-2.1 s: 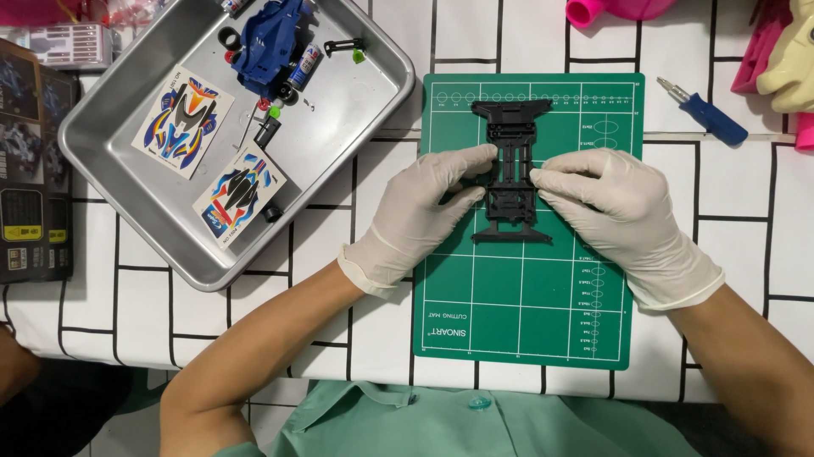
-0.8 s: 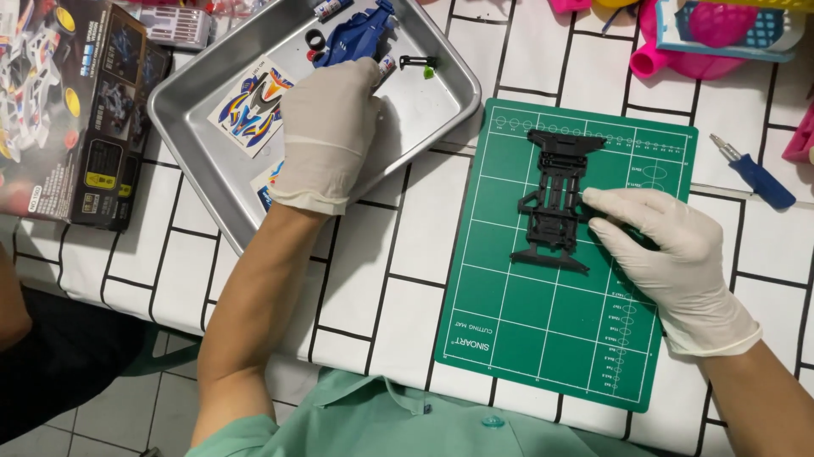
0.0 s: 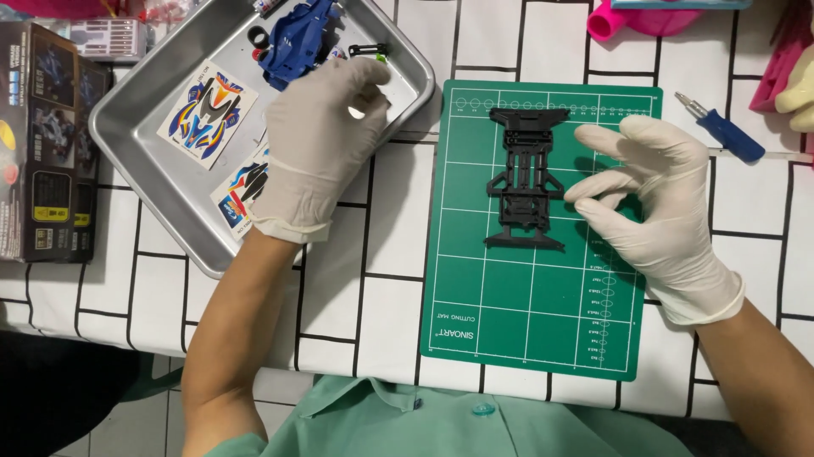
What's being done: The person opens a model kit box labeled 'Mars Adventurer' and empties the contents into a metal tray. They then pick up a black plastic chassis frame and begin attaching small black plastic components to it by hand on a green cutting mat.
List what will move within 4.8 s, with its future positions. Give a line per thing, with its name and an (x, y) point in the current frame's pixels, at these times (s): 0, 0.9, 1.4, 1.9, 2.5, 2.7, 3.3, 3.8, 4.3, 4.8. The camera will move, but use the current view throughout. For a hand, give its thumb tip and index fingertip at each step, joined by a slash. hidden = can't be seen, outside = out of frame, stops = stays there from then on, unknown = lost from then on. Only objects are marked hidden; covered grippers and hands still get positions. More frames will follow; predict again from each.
small metal contact clip: (356, 113) (534, 203) (536, 200) (515, 204) hidden hidden hidden (503, 194) hidden hidden
left hand: (371, 105)/(384, 78) (520, 202)/(532, 186) (522, 195)/(531, 173) (513, 259)/(516, 156) (509, 252)/(508, 142) (509, 250)/(508, 142) (511, 250)/(505, 141) stops
right hand: (578, 203)/(614, 128) (546, 205)/(548, 201) (540, 196)/(552, 191) (522, 201)/(527, 167) (518, 194)/(516, 169) (518, 194)/(512, 175) (520, 184)/(510, 164) (520, 192)/(508, 159) (510, 194)/(498, 156) (515, 193)/(500, 158)

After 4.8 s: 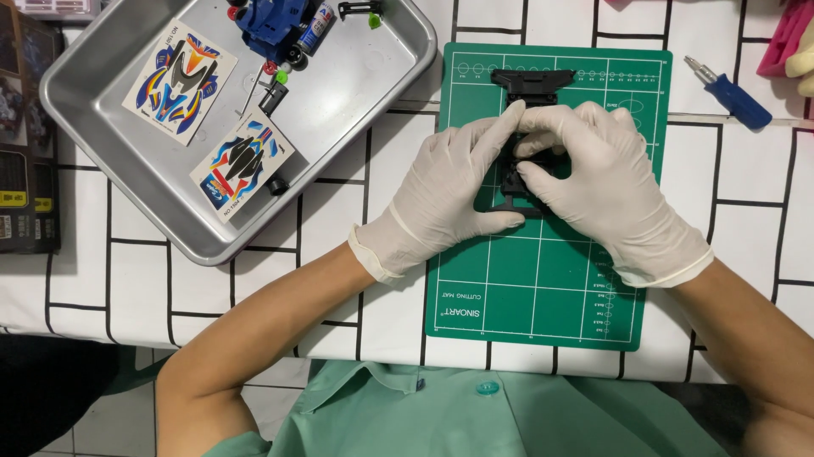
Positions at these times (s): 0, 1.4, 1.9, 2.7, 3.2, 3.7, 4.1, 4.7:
right hand: (529, 164)/(515, 126) (531, 166)/(513, 120) (532, 163)/(515, 122) (536, 153)/(514, 123) (533, 152)/(514, 121) (533, 151)/(514, 119) (535, 150)/(517, 123) (541, 145)/(531, 121)

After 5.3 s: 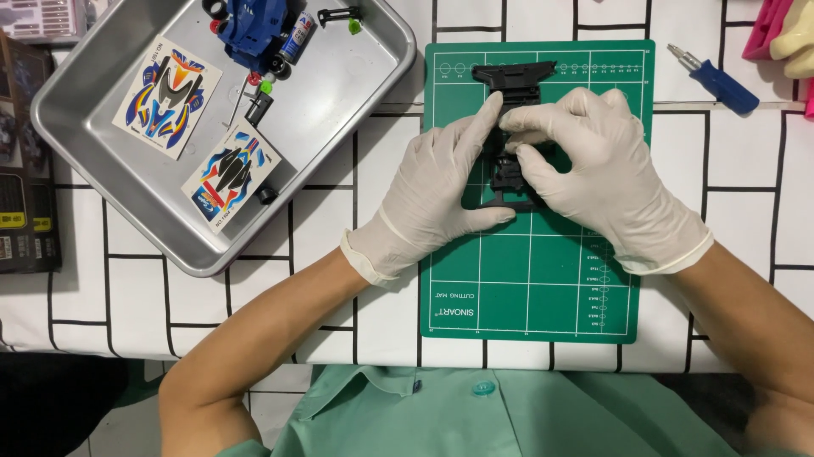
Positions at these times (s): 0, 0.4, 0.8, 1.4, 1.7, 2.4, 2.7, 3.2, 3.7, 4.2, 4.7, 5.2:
long bent metal contact strip: (238, 102) (238, 102) (238, 102) (238, 102) (238, 102) hidden hidden hidden hidden (342, 88) (501, 176) (521, 204)
left hand: (514, 218)/(495, 99) (514, 217)/(495, 99) (514, 219)/(495, 99) (526, 229)/(489, 89) (499, 168)/(464, 68) (236, 73)/(248, 47) (244, 84)/(259, 68) (250, 82)/(261, 65) (230, 71)/(249, 50) (305, 80)/(318, 42) (484, 150)/(505, 125) (512, 184)/(527, 164)
right hand: (526, 145)/(505, 122) (525, 144)/(506, 123) (544, 134)/(523, 106) (599, 104)/(587, 80) (642, 99)/(631, 84) (643, 119)/(630, 92) (641, 119)/(634, 91) (641, 114)/(632, 94) (641, 110)/(628, 97) (620, 118)/(619, 109) (553, 182)/(550, 176) (548, 199)/(526, 200)

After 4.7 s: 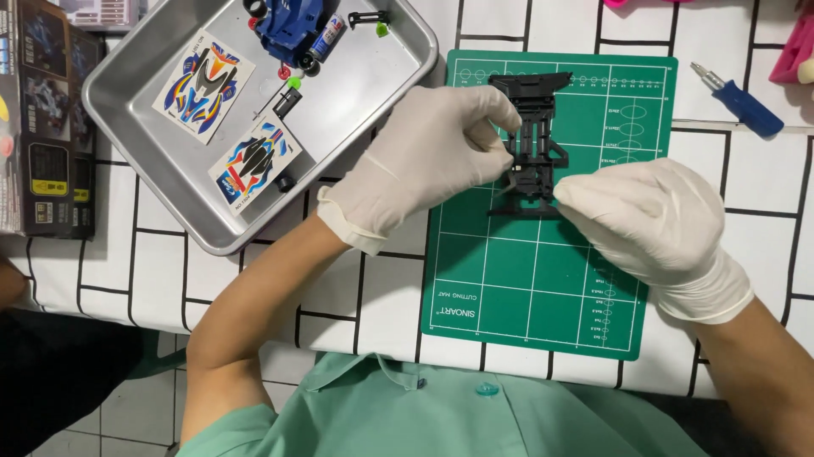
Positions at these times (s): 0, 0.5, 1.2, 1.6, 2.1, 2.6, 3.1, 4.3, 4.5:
long bent metal contact strip: (510, 182) (529, 210) (529, 216) (533, 205) (548, 162) (534, 157) (530, 154) (520, 158) (520, 159)
left hand: (495, 154)/(517, 131) (521, 190)/(538, 172) (511, 190)/(539, 178) (526, 186)/(544, 166) (529, 216)/(527, 123) (522, 222)/(517, 127) (522, 214)/(517, 138) stops
right hand: (561, 191)/(559, 184) (556, 207)/(533, 206) (539, 224)/(517, 229) (549, 219)/(522, 219) (555, 159)/(560, 142) (545, 153)/(537, 140) (547, 143)/(534, 140) (568, 137)/(526, 150) (564, 140)/(528, 148)

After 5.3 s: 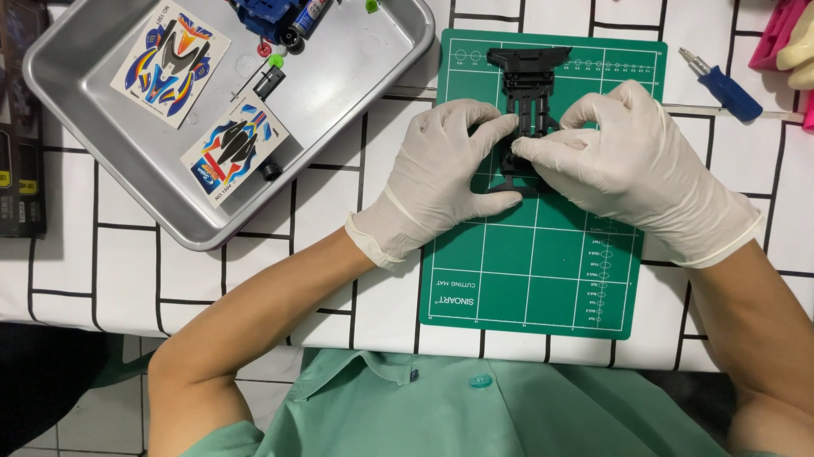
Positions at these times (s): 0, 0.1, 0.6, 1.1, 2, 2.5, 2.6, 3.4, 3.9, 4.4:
right hand: (533, 146)/(521, 143) (531, 146)/(521, 142) (545, 141)/(535, 101) (540, 157)/(520, 100) (558, 138)/(530, 103) (563, 132)/(533, 107) (560, 129)/(535, 102) (557, 134)/(528, 111) (558, 130)/(533, 106) (555, 125)/(531, 106)

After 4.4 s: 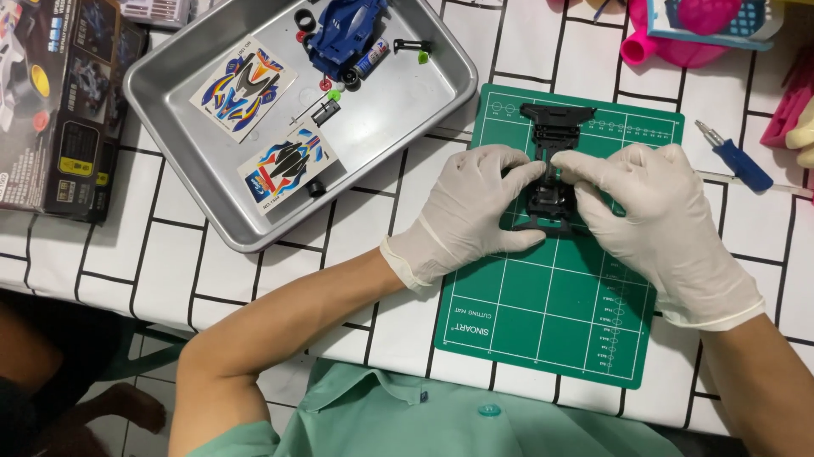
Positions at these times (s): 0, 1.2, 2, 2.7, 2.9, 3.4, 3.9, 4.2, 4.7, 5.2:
blue plastic car body shell: (345, 33) (345, 33) (345, 33) (345, 33) (345, 33) (345, 33) (345, 33) (345, 33) (347, 25) outside
left hand: (541, 238)/(538, 167) (541, 234)/(538, 167) (542, 234)/(543, 165) (542, 235)/(541, 165) (541, 235)/(538, 165) (555, 208)/(538, 134) (330, 57)/(333, 43) (302, 83)/(302, 67) (335, 87)/(331, 33) (287, 29)/(282, 18)
right hand: (578, 174)/(558, 155) (581, 172)/(541, 162) (584, 177)/(549, 166) (578, 180)/(552, 166) (584, 176)/(558, 161) (624, 192)/(625, 136) (642, 225)/(746, 101) (640, 227)/(702, 128) (674, 186)/(679, 183) (686, 180)/(666, 184)

